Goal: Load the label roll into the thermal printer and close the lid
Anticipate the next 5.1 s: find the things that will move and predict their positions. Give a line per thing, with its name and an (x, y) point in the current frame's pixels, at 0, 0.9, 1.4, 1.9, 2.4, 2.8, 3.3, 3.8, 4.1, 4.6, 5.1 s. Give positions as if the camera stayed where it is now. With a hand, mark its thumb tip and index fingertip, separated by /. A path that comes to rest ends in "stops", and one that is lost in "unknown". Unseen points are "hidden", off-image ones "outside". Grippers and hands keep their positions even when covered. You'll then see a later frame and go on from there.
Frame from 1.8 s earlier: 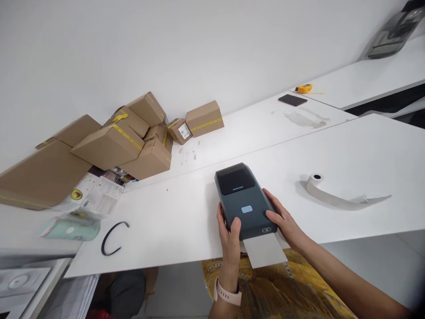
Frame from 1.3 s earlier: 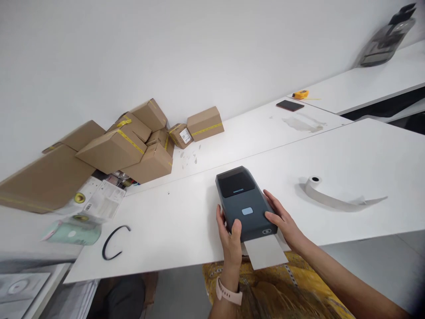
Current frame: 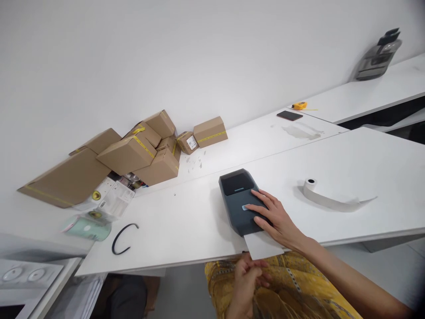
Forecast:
dark teal thermal printer with hinged lid: (243, 202) (243, 202) (245, 202) (243, 198) (241, 192) (239, 186) stops
left hand: (264, 266)/(264, 260) (234, 231)/(227, 221) (242, 230)/(225, 215) (232, 222)/(220, 206) (227, 203)/(220, 194) (228, 205)/(221, 196) (228, 205)/(221, 196) (226, 197)/(215, 190) (226, 195)/(215, 187) stops
right hand: (256, 216)/(246, 207) (253, 216)/(245, 209) (269, 211)/(264, 192) (266, 204)/(255, 184) (237, 146)/(231, 148) (223, 126)/(230, 141) (240, 129)/(239, 128) (243, 200)/(233, 187) (242, 202)/(232, 187) (244, 201)/(231, 187) (246, 201)/(231, 188)

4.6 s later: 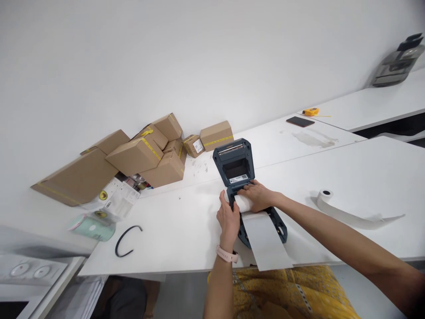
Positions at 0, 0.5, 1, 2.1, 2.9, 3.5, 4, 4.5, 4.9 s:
wide white label roll: (246, 202) (247, 202) (282, 180) (283, 185) stops
small white paper roll with black core: (325, 197) (325, 197) (325, 197) (325, 197) (273, 202) (250, 205) (249, 204) (247, 201) (252, 207)
right hand: (253, 209)/(238, 194) (255, 209)/(239, 195) (289, 194)/(266, 173) (305, 181)/(289, 173) unknown

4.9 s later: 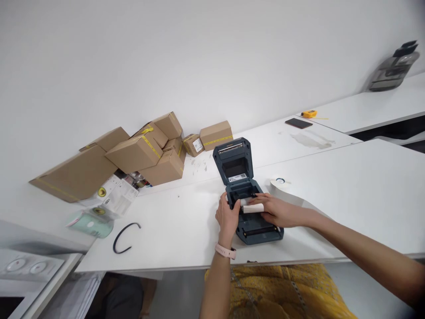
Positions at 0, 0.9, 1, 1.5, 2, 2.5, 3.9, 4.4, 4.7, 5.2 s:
dark teal thermal printer with hinged lid: (245, 192) (244, 192) (245, 192) (244, 191) (244, 191) (246, 189) (253, 209) stops
left hand: (237, 201)/(227, 194) (255, 235)/(232, 220) (251, 231)/(231, 215) (255, 197)/(255, 187) (253, 205)/(255, 187) (229, 155)/(223, 146) (249, 234)/(255, 225) (247, 234)/(255, 226) (240, 241)/(244, 239) (272, 243)/(280, 256)
right hand: (263, 215)/(247, 213) (271, 243)/(259, 238) (271, 243)/(259, 238) (271, 244)/(259, 239) (277, 256)/(265, 250) (282, 257)/(269, 254) (288, 251)/(278, 236) (281, 232)/(266, 221) (279, 221)/(266, 218) (279, 223)/(262, 215)

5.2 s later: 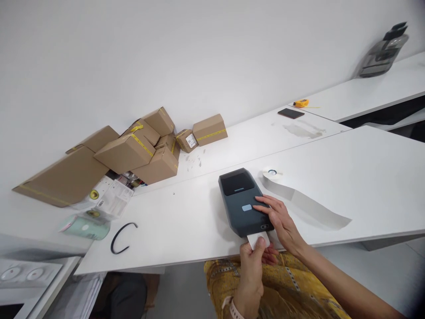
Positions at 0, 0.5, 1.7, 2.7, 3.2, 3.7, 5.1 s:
dark teal thermal printer with hinged lid: (245, 203) (244, 201) (241, 193) (240, 187) stops
wide white label roll: (272, 176) (272, 176) (272, 176) (272, 176) (272, 176) (272, 176) (250, 175)
small white paper roll with black core: (241, 195) (241, 195) (241, 195) (260, 179) (272, 167) (294, 179) hidden
left hand: (264, 234)/(273, 245) (231, 235)/(235, 240) (219, 186)/(216, 181) (226, 190)/(217, 180) stops
right hand: (271, 214)/(255, 208) (256, 218)/(246, 209) (238, 143)/(229, 143) unknown

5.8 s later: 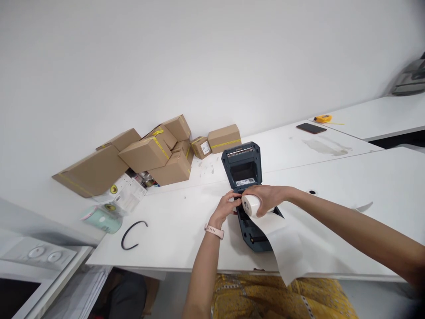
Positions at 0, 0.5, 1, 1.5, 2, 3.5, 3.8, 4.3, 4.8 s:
dark teal thermal printer with hinged lid: (252, 197) (253, 197) (254, 197) (253, 197) (253, 197) (261, 213) stops
left hand: (245, 199)/(243, 198) (245, 200)/(243, 197) (245, 200)/(243, 196) (245, 200)/(243, 196) (236, 198)/(231, 190) (247, 240)/(238, 223) (246, 230)/(233, 221) (249, 231)/(237, 221) (261, 256)/(266, 267)
right hand: (260, 217)/(244, 201) (253, 217)/(242, 199) (254, 217)/(242, 198) (253, 216)/(241, 197) (268, 241)/(253, 235) (282, 219)/(281, 223) (278, 219)/(282, 200) (280, 223)/(279, 207) (286, 229)/(278, 216)

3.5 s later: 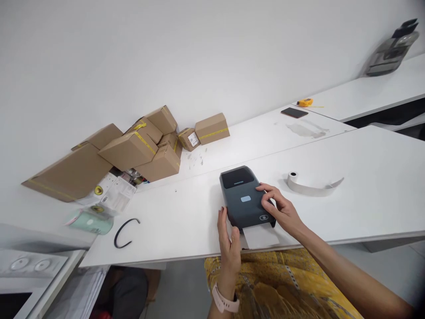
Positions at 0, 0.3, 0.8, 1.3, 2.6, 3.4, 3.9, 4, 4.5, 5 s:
dark teal thermal printer with hinged lid: (245, 198) (246, 199) (247, 201) (246, 201) (244, 199) (246, 200) (243, 192) (243, 192) (240, 185) (240, 184)
left hand: (232, 226)/(225, 210) (232, 216)/(222, 209) (235, 217)/(225, 208) (246, 238)/(252, 247) (223, 233)/(225, 230) (233, 228)/(225, 213) (219, 207)/(214, 191) (215, 196)/(210, 183) (228, 187)/(222, 180) (227, 188)/(220, 184)
right hand: (263, 202)/(263, 206) (261, 203)/(265, 184) (263, 206)/(263, 191) (268, 211)/(260, 200) (251, 215)/(246, 207) (269, 214)/(262, 194) (260, 186)/(251, 168) (254, 170)/(244, 157) (230, 125)/(231, 138) (247, 141)/(244, 141)

